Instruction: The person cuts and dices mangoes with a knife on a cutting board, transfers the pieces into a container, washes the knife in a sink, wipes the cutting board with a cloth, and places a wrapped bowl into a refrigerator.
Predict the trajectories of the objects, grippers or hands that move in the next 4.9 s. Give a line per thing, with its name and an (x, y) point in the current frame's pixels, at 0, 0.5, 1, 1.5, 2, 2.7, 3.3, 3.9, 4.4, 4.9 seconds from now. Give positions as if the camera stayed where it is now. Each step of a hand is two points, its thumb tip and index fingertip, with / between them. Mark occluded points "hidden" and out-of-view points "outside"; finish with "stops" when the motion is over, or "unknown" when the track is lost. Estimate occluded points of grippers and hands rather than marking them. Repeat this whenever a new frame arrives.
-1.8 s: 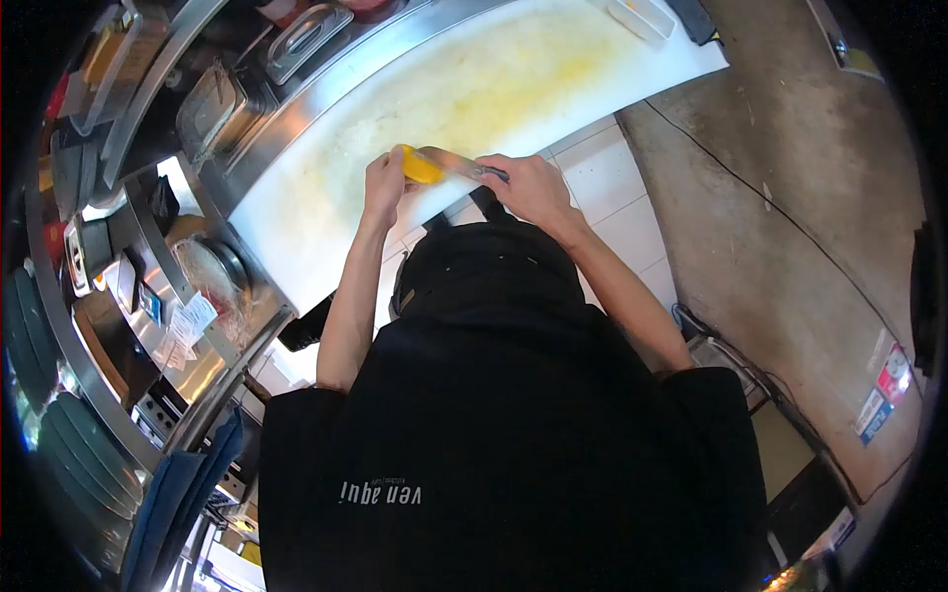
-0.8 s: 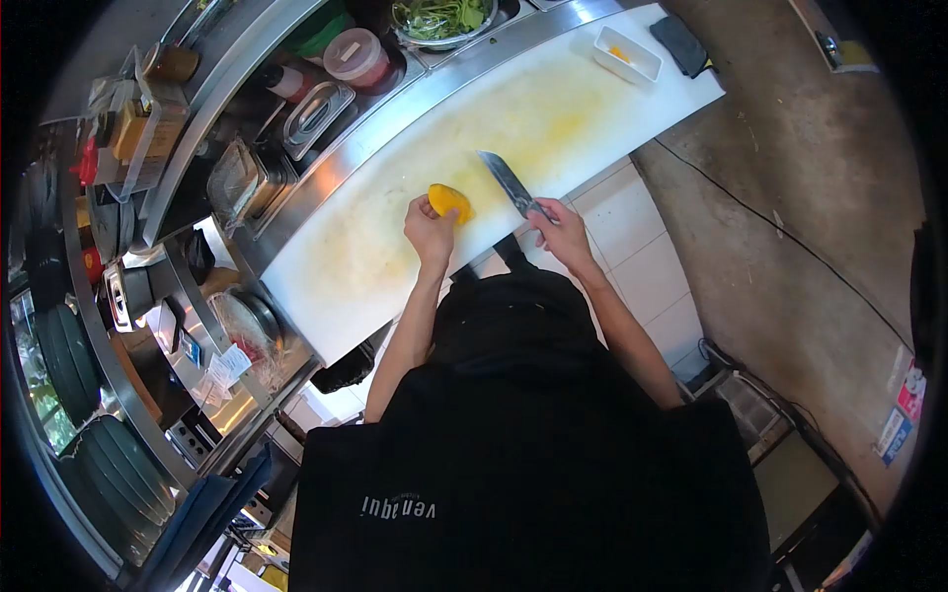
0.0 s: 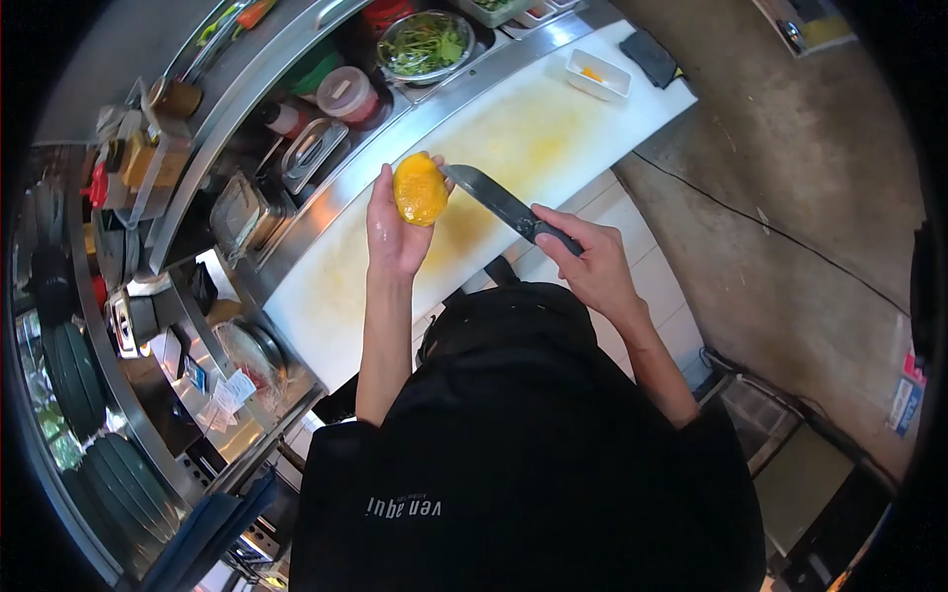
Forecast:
black-handled kitchen knife: (515, 212) (474, 208) (474, 227) (477, 266) (510, 238) (462, 250) (431, 244) (464, 244) (470, 248) (451, 256)
yellow mango half: (419, 189) (391, 204) (395, 201) (398, 199) (420, 208) (425, 281) (420, 281) (416, 269) (406, 249) (390, 240)
left hand: (388, 165)/(426, 154) (353, 176)/(395, 167) (357, 171)/(399, 161) (351, 178)/(394, 157) (384, 187)/(412, 178) (418, 268)/(415, 264) (442, 304)/(435, 271) (438, 283)/(422, 250) (391, 238)/(403, 226) (361, 220)/(385, 212)
right hand: (544, 241)/(540, 213) (511, 237)/(504, 207) (508, 253)/(504, 226) (507, 292)/(502, 266) (544, 266)/(539, 240) (493, 240)/(483, 231) (461, 219)/(445, 215) (501, 230)/(489, 223) (498, 255)/(491, 241) (476, 263)/(473, 249)

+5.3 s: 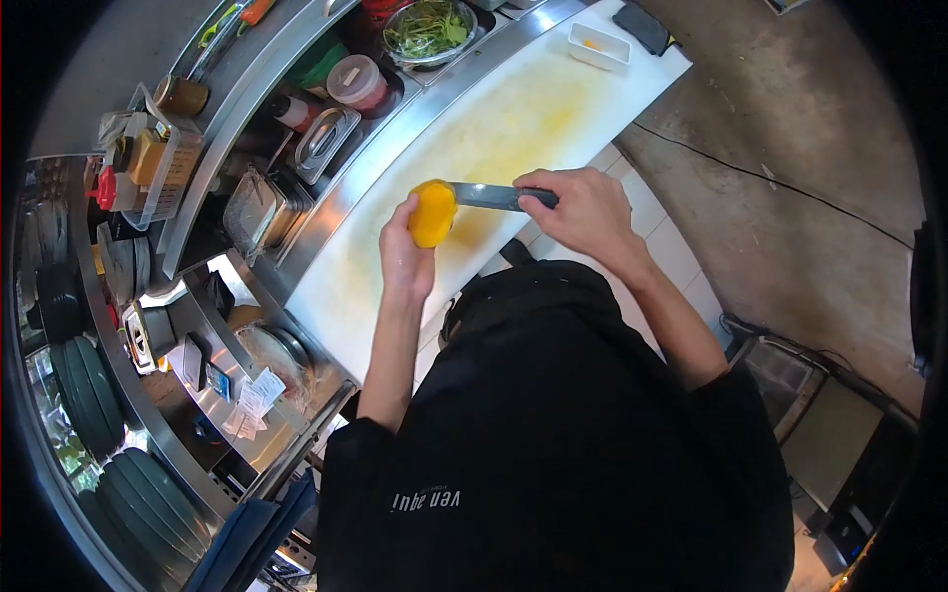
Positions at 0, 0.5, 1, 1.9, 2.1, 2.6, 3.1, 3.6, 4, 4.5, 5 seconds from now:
black-handled kitchen knife: (501, 197) (481, 202) (477, 199) (463, 200) (458, 184) (469, 159) (468, 146) (470, 155) (473, 176) (474, 193) (487, 189)
yellow mango half: (432, 213) (421, 224) (417, 222) (413, 212) (410, 201) (414, 186) (412, 175) (416, 177) (425, 191) (423, 200) (414, 206)
left hand: (407, 196)/(424, 188) (396, 200)/(412, 192) (390, 196)/(408, 189) (393, 184)/(412, 179) (387, 176)/(403, 168) (388, 160)/(402, 152) (388, 148)/(404, 140) (393, 150)/(407, 142) (402, 166)/(415, 158) (402, 180)/(414, 171) (338, 234)/(341, 225)
right hand: (531, 197)/(525, 185) (507, 200)/(500, 188) (502, 199)/(499, 189) (483, 200)/(481, 192) (474, 181)/(472, 175) (488, 153)/(482, 149) (485, 142)/(476, 135) (485, 152)/(477, 147) (487, 172)/(481, 168) (486, 187)/(481, 184) (508, 185)/(506, 179)

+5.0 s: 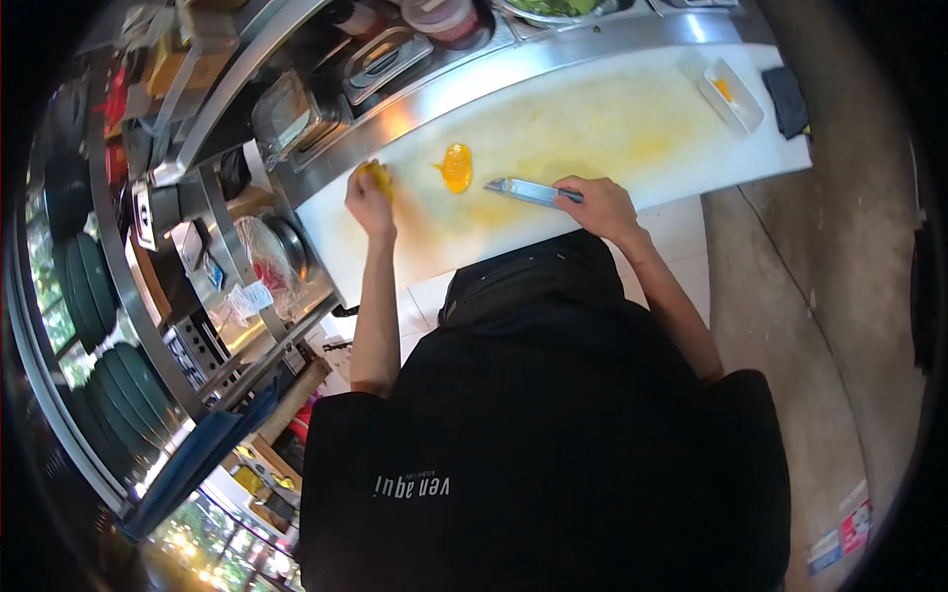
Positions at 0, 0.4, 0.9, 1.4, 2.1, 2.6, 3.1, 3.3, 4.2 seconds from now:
black-handled kitchen knife: (536, 192) (539, 159) (547, 185) (506, 203) (522, 151) (490, 170) (486, 169) (485, 169) (490, 178)
mango skin: (379, 178) (382, 337) hidden hidden hidden hidden hidden hidden hidden
left hand: (365, 174)/(372, 162) (358, 355)/(366, 328) (310, 351)/(315, 347) (436, 170)/(429, 159) (437, 178)/(433, 170) (465, 175)/(464, 161) stops
right hand: (558, 200)/(560, 189) (560, 177)/(562, 163) (554, 210)/(561, 193) (516, 234)/(524, 224) (547, 174)/(548, 163) (507, 196)/(508, 181) stops

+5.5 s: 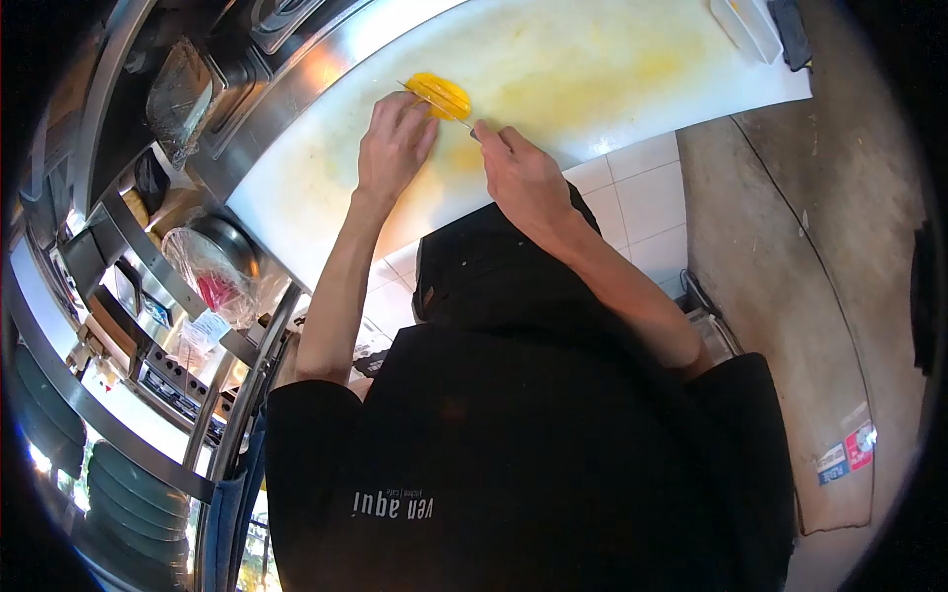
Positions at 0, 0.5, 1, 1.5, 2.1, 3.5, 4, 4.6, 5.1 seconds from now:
black-handled kitchen knife: (461, 121) (492, 146) (495, 127) (493, 150) (465, 155) (500, 114) (487, 117) (477, 105) (494, 152)
yellow mango half: (440, 96) (439, 97) (435, 98) (444, 103) (442, 103) (448, 80) (456, 79) (463, 75) (464, 76)
left hand: (433, 123)/(428, 107) (433, 122)/(428, 106) (413, 125)/(407, 97) (425, 118)/(443, 81) (428, 118)/(444, 83) (423, 112)/(421, 93) (449, 99)/(450, 77) (461, 89)/(466, 75) (458, 89)/(461, 73)
right hand: (494, 159)/(484, 130) (520, 180)/(515, 157) (514, 167)/(516, 145) (504, 185)/(514, 170) (469, 183)/(482, 167) (502, 153)/(512, 140) (491, 166)/(506, 151) (481, 150)/(494, 135) (498, 198)/(510, 180)

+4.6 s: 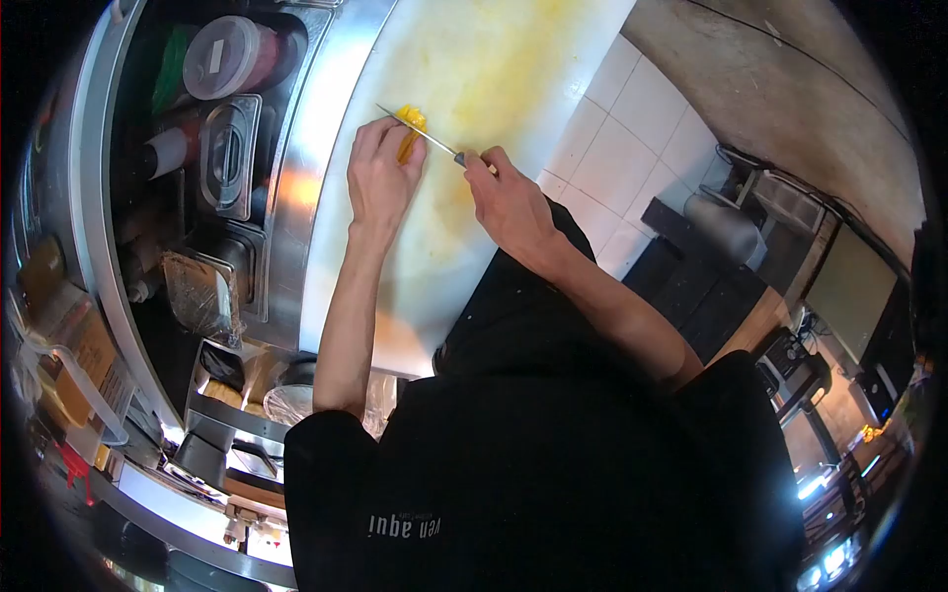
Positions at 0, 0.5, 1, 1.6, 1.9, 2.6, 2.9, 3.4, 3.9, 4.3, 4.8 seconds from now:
black-handled kitchen knife: (440, 145) (484, 173) (434, 153) (456, 167) (429, 162) (444, 178) (436, 177) (426, 171) (423, 166) (430, 184) (433, 182)
left hand: (416, 142)/(411, 128) (415, 144)/(406, 130) (415, 152)/(405, 137) (410, 159)/(402, 145) (408, 161)/(401, 146) (405, 170)/(396, 158) (403, 170)/(396, 158) (405, 169)/(394, 158) (404, 175)/(393, 164) stops
right hand: (472, 180)/(473, 160) (516, 209)/(514, 187) (474, 194)/(467, 165) (492, 208)/(489, 183) (468, 201)/(461, 174) (482, 217)/(477, 192) (477, 220)/(471, 192) (464, 208)/(459, 186) (454, 202)/(453, 180) (473, 225)/(464, 199) (462, 215)/(458, 195)

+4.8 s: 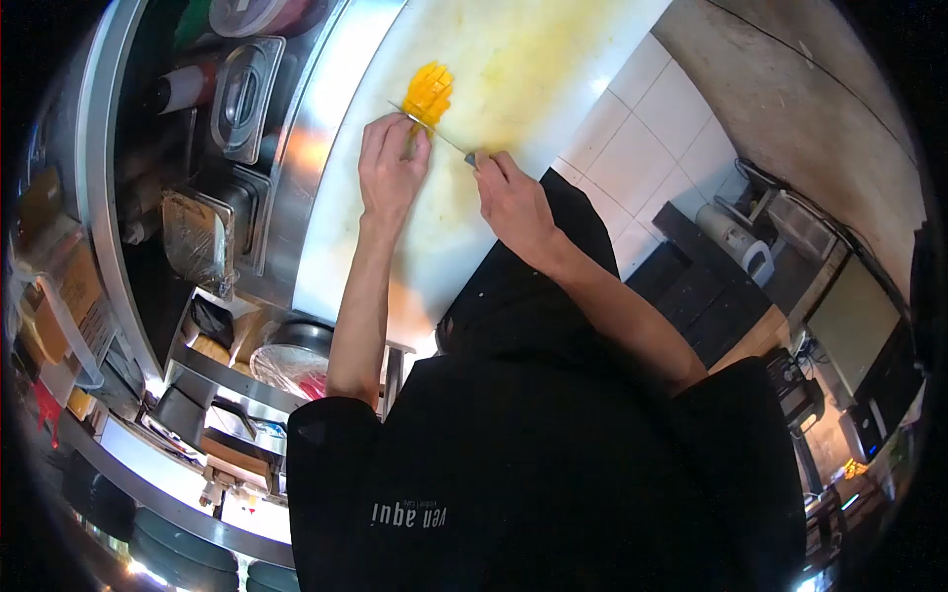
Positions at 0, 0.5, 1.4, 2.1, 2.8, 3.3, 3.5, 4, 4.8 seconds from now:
black-handled kitchen knife: (452, 144) (532, 60) outside outside (435, 18) (468, 43) (469, 44) (491, 86) (405, 180)
yellow mango half: (428, 95) (421, 102) (421, 102) (421, 102) (421, 102) (413, 110) (416, 111) (395, 138) (365, 216)
small white rectangular container: hidden hidden outside (366, 206) stops
left hand: (420, 132)/(413, 121) (401, 144)/(370, 130) (415, 235)/(410, 237) (427, 291)/(410, 298) (419, 90)/(400, 148) (388, 98)/(382, 150) (399, 112)/(383, 139) (372, 143)/(345, 159) (309, 327)/(293, 287)
right hand: (479, 179)/(477, 157) (578, 88)/(577, 71) outside (417, 152)/(407, 132) outside (483, 44)/(446, 52) (490, 46)/(450, 54) (511, 91)/(468, 82) (474, 203)/(438, 175)

